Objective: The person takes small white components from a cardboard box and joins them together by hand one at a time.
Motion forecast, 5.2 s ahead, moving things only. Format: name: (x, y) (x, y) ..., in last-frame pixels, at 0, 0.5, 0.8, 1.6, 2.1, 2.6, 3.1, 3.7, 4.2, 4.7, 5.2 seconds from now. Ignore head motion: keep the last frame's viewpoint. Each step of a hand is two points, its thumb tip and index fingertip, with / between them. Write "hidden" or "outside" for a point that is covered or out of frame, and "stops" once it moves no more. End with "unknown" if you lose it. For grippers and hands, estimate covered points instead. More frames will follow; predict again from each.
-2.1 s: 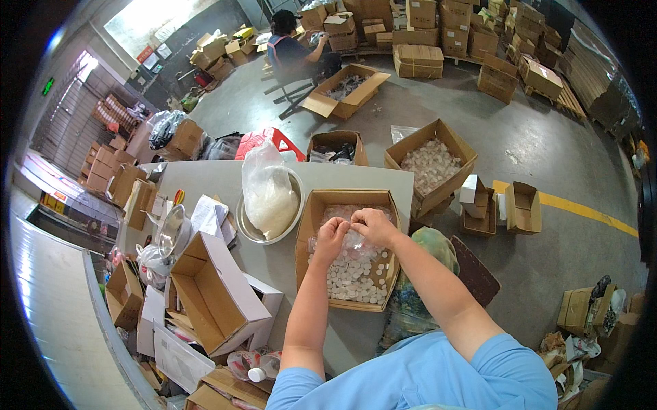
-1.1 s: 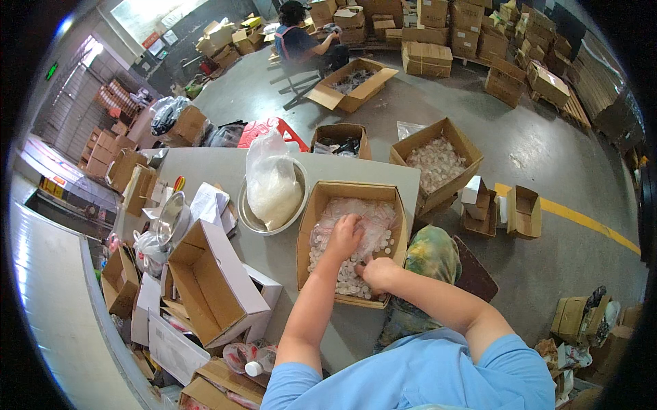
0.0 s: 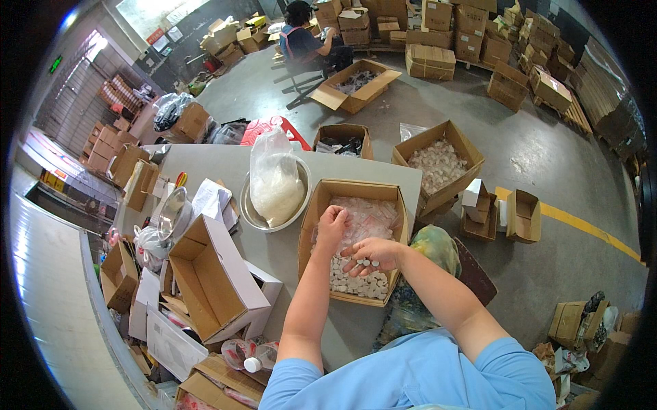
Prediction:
small clear zip bag: (344, 224) (346, 225) (351, 229) (356, 234) (360, 240) (363, 246) (364, 246) (366, 254) (363, 241) stops
handful of small white discs: (365, 262) (361, 255) (365, 249) (376, 229) (378, 226) (374, 231) (369, 237) (366, 243) (364, 247) stops
left hand: (345, 212)/(345, 212) (339, 209)/(336, 217) (346, 208)/(343, 216) (351, 216)/(349, 220) (363, 226)/(353, 232) (379, 247)/(380, 236) (378, 243)/(380, 232) (376, 241)/(377, 238) (364, 224)/(367, 233) (357, 215)/(364, 220) (358, 219)/(360, 221)
right hand: (354, 257)/(344, 254) (356, 262)/(348, 260) (359, 226)/(361, 232) (378, 204)/(373, 215) (381, 202)/(375, 212) (358, 220)/(358, 224) (377, 207)/(364, 219) (390, 196)/(368, 211) (362, 225)/(358, 231) (362, 225)/(363, 223) (362, 222)/(368, 220)

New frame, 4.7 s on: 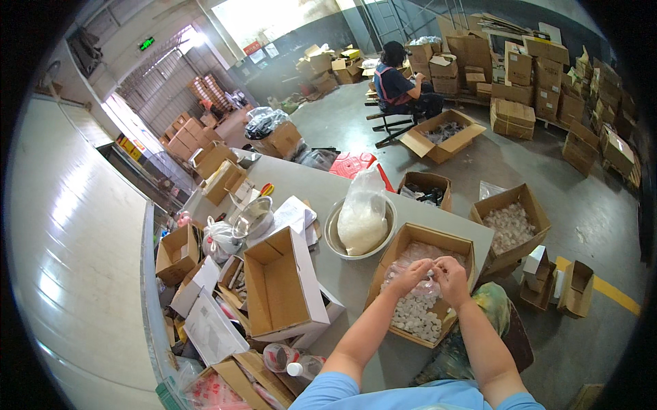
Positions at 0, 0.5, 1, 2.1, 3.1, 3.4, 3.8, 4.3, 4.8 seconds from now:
small clear zip bag: (429, 286) (429, 283) (454, 256) hidden hidden hidden hidden hidden hidden
small clear zip bag: hidden hidden hidden (420, 269) (421, 272) (424, 275) (425, 286) (428, 291) (433, 286)
handful of small white discs: (429, 292) (428, 291) (453, 258) hidden hidden hidden hidden hidden hidden
handful of small white discs: hidden hidden hidden hidden (421, 315) (423, 315) (438, 283) (435, 281) (431, 291)
left hand: (430, 261)/(435, 267) (430, 265)/(431, 267) (428, 262)/(427, 265) (422, 259)/(419, 259) (424, 259)/(419, 260) (427, 263)/(424, 263) (434, 281)/(428, 278) (439, 293)/(445, 274) (432, 272)/(436, 279)
right hand: (433, 270)/(435, 269) (434, 267)/(439, 267) (462, 248)/(464, 249) (418, 312)/(417, 313) (412, 306)/(406, 307) (412, 305)/(407, 308) (442, 262)/(432, 277) (452, 264)/(431, 276) (441, 268)/(434, 268)

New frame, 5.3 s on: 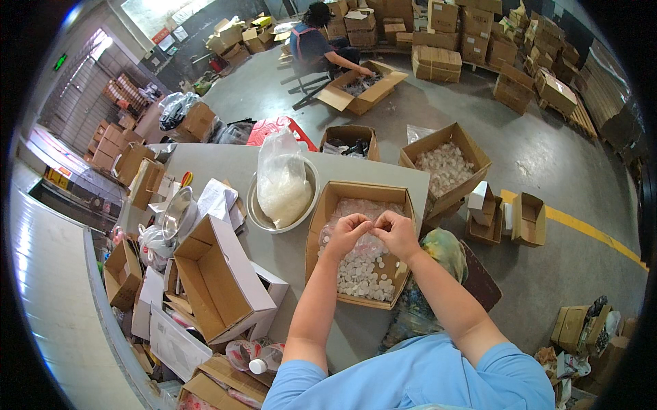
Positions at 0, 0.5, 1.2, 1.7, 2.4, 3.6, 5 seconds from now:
handful of small white discs: hidden hidden hidden hidden (370, 273) (376, 250) (391, 218)
left hand: (370, 223)/(371, 224) (372, 225)/(373, 228) (380, 237)/(380, 222) (384, 246)/(386, 239) (366, 223)/(366, 223) (362, 219)/(357, 221) (374, 235)/(370, 234)
right hand: (372, 230)/(378, 227) (372, 229)/(381, 233) (426, 179)/(431, 171) (385, 289)/(379, 281) (367, 272)/(358, 275) (367, 238)/(366, 245) (400, 199)/(385, 205)

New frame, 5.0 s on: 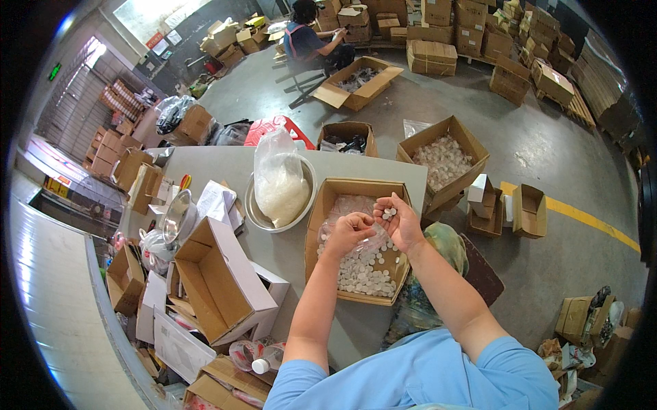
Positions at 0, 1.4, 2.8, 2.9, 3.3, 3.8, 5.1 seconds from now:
handful of small white discs: (389, 213) (372, 237) hidden hidden hidden (369, 251) hidden
left hand: (373, 232)/(369, 231) (384, 247)/(382, 230) (370, 239)/(377, 236) (370, 238)/(377, 236) (364, 230)/(374, 231) (370, 222)/(375, 220) (303, 279)/(308, 283)
right hand: (397, 194)/(382, 201) (397, 201)/(373, 211) (368, 235)/(367, 229) (368, 236)/(366, 230) (365, 241)/(364, 231) (372, 228)/(375, 224) (403, 207)/(406, 196)

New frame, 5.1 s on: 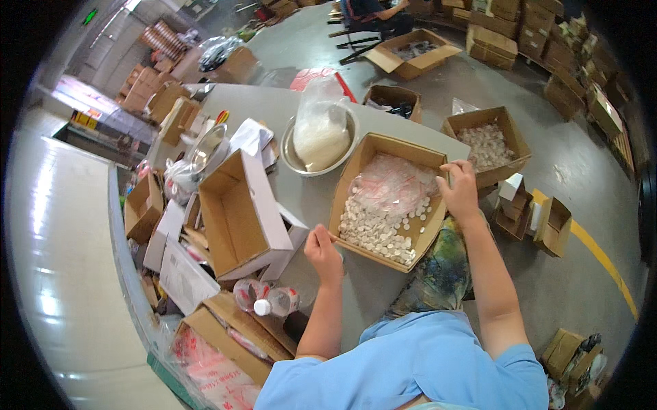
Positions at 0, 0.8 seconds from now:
left hand: (326, 227)/(329, 232) (340, 264)/(335, 265)

